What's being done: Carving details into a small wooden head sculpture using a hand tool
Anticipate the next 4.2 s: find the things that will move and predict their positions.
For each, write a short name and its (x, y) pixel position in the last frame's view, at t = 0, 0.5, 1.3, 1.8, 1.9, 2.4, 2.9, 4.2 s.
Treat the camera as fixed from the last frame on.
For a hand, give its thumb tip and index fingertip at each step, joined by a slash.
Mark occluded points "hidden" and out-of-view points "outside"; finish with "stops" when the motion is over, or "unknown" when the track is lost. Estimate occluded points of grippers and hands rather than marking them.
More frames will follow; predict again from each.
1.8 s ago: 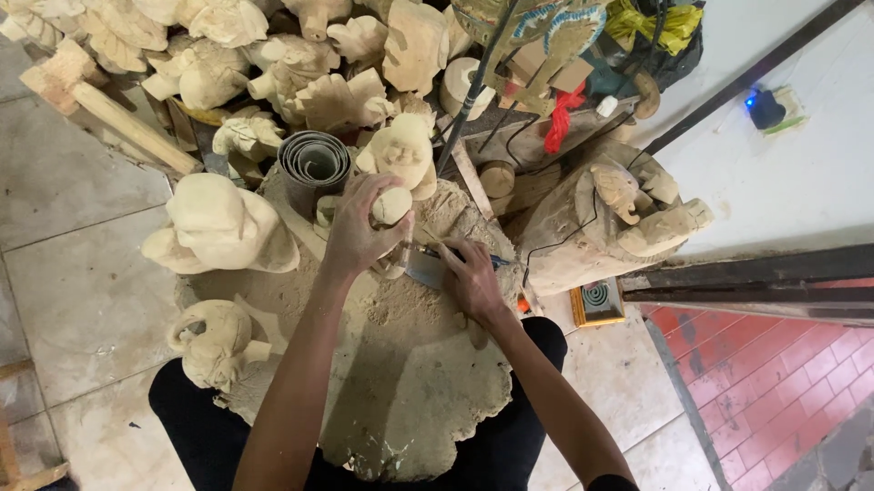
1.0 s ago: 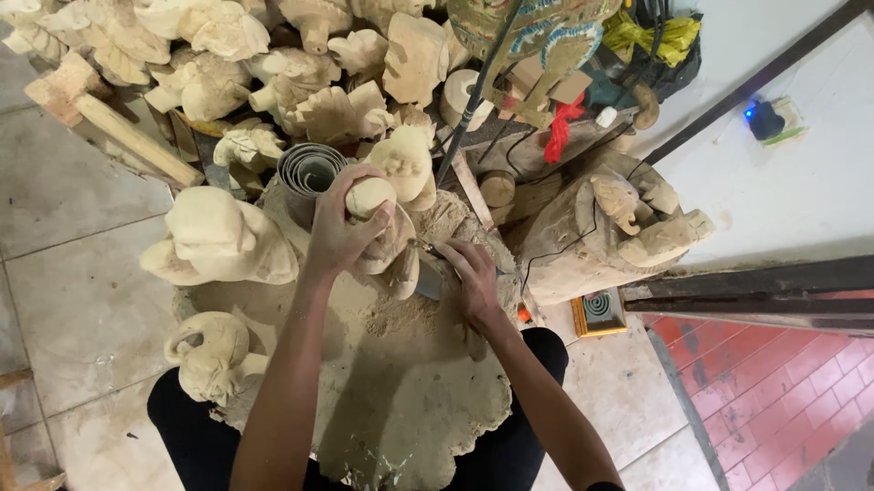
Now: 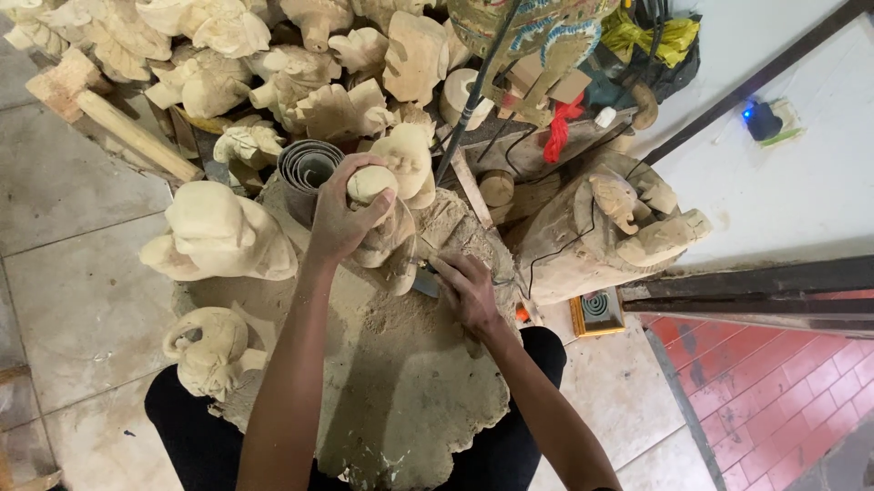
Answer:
black and blue rotary carving tool: (457, 274) (454, 266) (463, 265) (460, 259) (460, 258) (456, 249) stops
left hand: (389, 192)/(382, 168) (388, 191)/(381, 166) (362, 185)/(358, 163) (366, 199)/(368, 176) (370, 200)/(366, 182) (375, 178)/(366, 170) (363, 174)/(356, 164) (376, 178)/(369, 168)
right hand: (435, 276)/(429, 258) (435, 268)/(433, 252) (447, 262)/(443, 245) (443, 252)/(440, 238) stops

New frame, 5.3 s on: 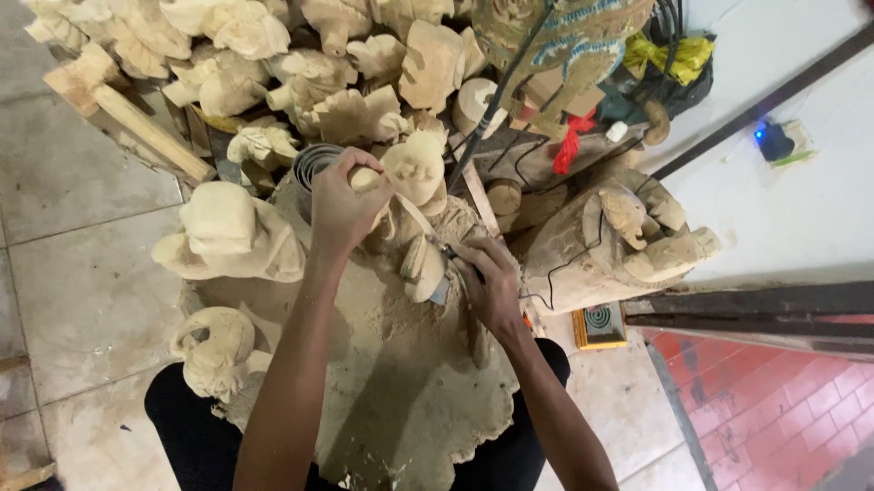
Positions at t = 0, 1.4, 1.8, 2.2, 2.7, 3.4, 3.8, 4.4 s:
black and blue rotary carving tool: (470, 266) (471, 278) (469, 274) (471, 270) (475, 268) (467, 269) (467, 262) (461, 241)
left hand: (388, 188)/(379, 178) (395, 185)/(387, 177) (398, 188)/(388, 178) (399, 188)/(391, 176) (393, 185)/(389, 176) (398, 187)/(391, 177) (399, 188)/(392, 176) (408, 174)/(401, 167)
right hand: (453, 256)/(451, 244) (449, 273)/(447, 263) (455, 267)/(450, 256) (455, 264)/(451, 253) (458, 262)/(456, 248) (450, 265)/(449, 254) (452, 260)/(451, 245) (439, 251)/(436, 237)

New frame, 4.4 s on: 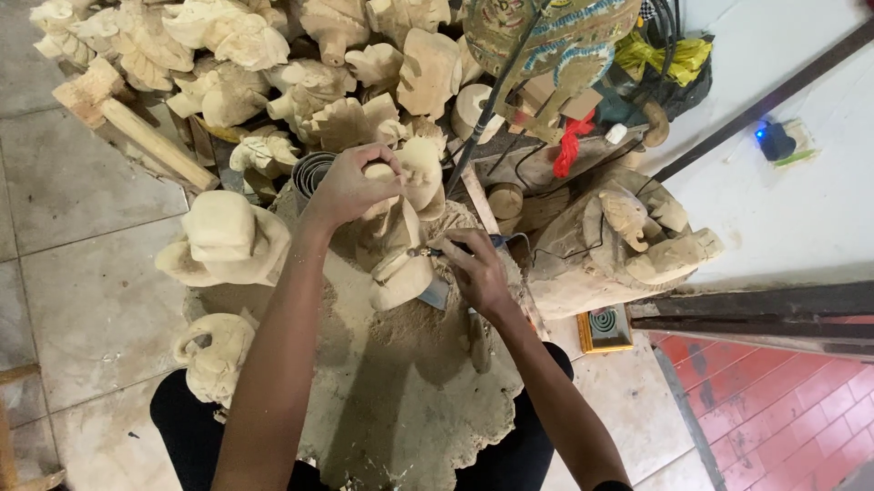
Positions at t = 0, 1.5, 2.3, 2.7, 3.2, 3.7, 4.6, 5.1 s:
pale wooden figurine with round head: (393, 235) (403, 234) (407, 228) (410, 233) stops
black and blue rotary carving tool: (460, 247) (464, 253) (463, 256) (467, 253) (472, 259) (471, 259) (471, 269) (474, 267)
left hand: (406, 182)/(399, 175) (420, 184)/(405, 158) (431, 291)/(407, 194) (425, 293)/(413, 215) (420, 284)/(407, 209) (420, 286)/(404, 211) (435, 292)/(419, 214) (431, 286)/(414, 212)
right hand: (438, 258)/(436, 244) (441, 257)/(440, 242) (434, 260)/(436, 240) (445, 262)/(442, 247) (444, 267)/(439, 254) (440, 265)/(434, 253) (442, 274)/(437, 261) (451, 265)/(441, 254)

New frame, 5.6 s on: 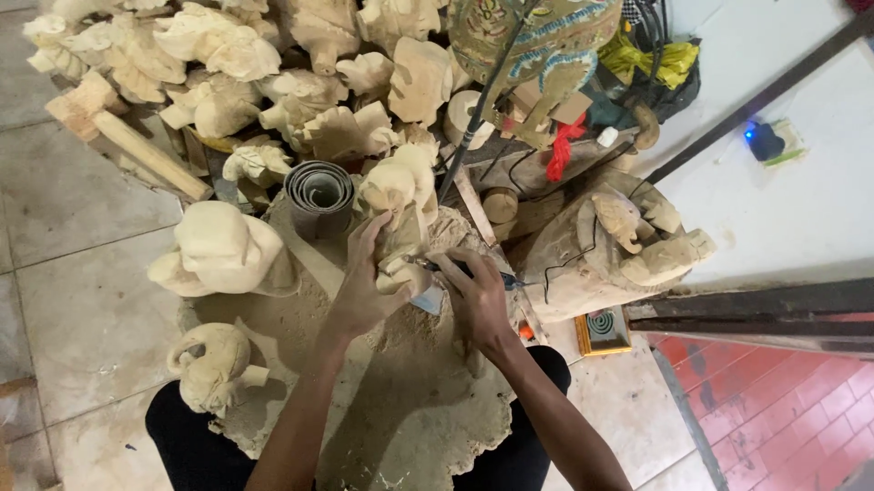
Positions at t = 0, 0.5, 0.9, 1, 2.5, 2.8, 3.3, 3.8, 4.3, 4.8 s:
left hand: (413, 293)/(391, 217) (418, 291)/(388, 213) (408, 287)/(384, 213) (408, 286)/(386, 212) (396, 283)/(373, 210) (397, 282)/(374, 210) (399, 285)/(377, 211) stops
right hand: (433, 272)/(434, 256) (426, 276)/(424, 262) (430, 265)/(432, 250) (429, 267)/(429, 252) (434, 257)/(436, 242) (430, 262)/(433, 245) (424, 261)/(424, 248) (424, 264)/(417, 255) stops

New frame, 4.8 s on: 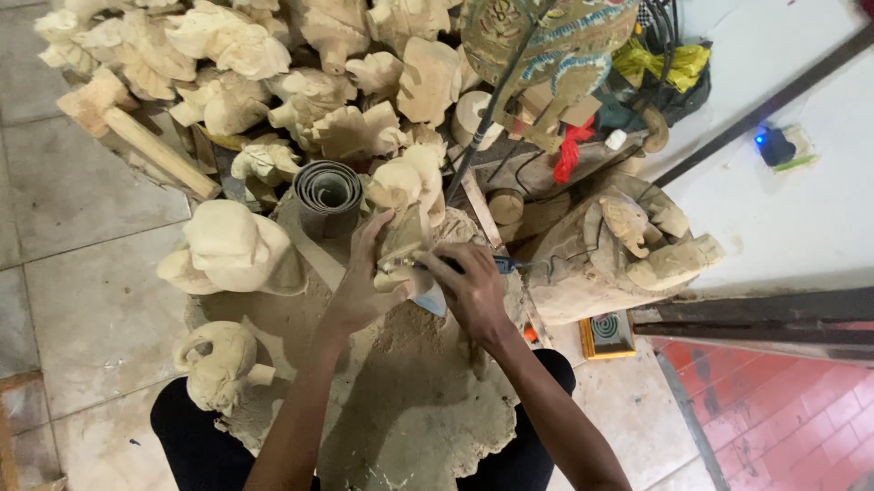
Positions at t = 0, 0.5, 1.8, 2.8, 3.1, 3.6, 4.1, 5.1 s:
pale wooden figurine with round head: (402, 229) (401, 228) (399, 229) (399, 230) (397, 228) (396, 229) (384, 233) (407, 247)
left hand: (406, 292)/(391, 213) (409, 293)/(392, 212) (411, 292)/(386, 213) (407, 289)/(386, 212) (407, 290)/(383, 212) (405, 286)/(383, 213) (401, 293)/(362, 223) (443, 319)/(413, 252)
right hand: (429, 266)/(419, 256) (433, 264)/(423, 256) (429, 266)/(416, 257) (435, 261)/(436, 247) (443, 259)/(441, 238) (429, 273)/(427, 256) (458, 256)/(451, 241) (463, 257)/(457, 244)

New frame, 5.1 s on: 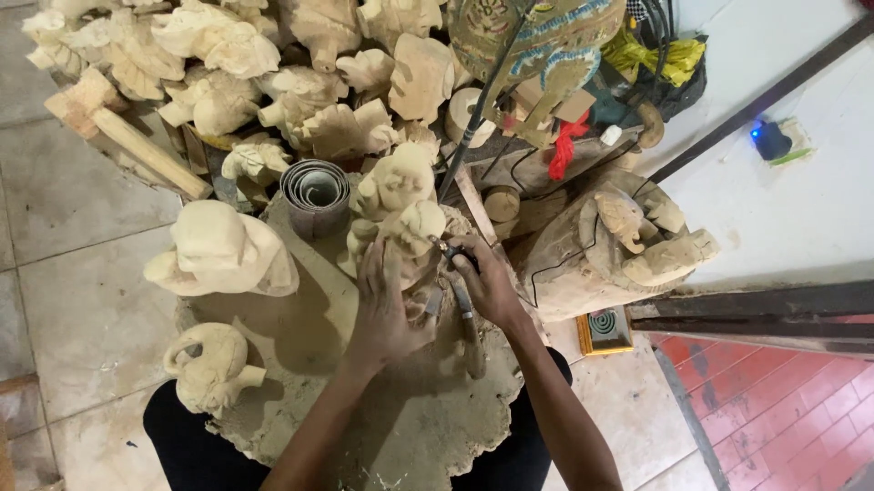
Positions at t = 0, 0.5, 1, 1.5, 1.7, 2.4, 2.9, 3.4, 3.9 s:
pale wooden figurine with round head: (400, 247) (395, 264) (388, 255) (381, 248) stops
left hand: (436, 319)/(405, 252) (419, 294)/(389, 219) (412, 271)/(375, 215) (397, 255)/(363, 211) (399, 257)/(364, 213) (395, 251)/(365, 212) (393, 254)/(367, 212) (388, 249)/(364, 209) (387, 250)/(362, 210)
right hand: (456, 257)/(450, 244) (450, 266)/(444, 251) (467, 257)/(465, 242) (436, 269)/(433, 257) (436, 268)/(429, 255) (437, 271)/(432, 264) (435, 267)/(429, 257) (429, 267)/(425, 258) (437, 259)/(428, 250)

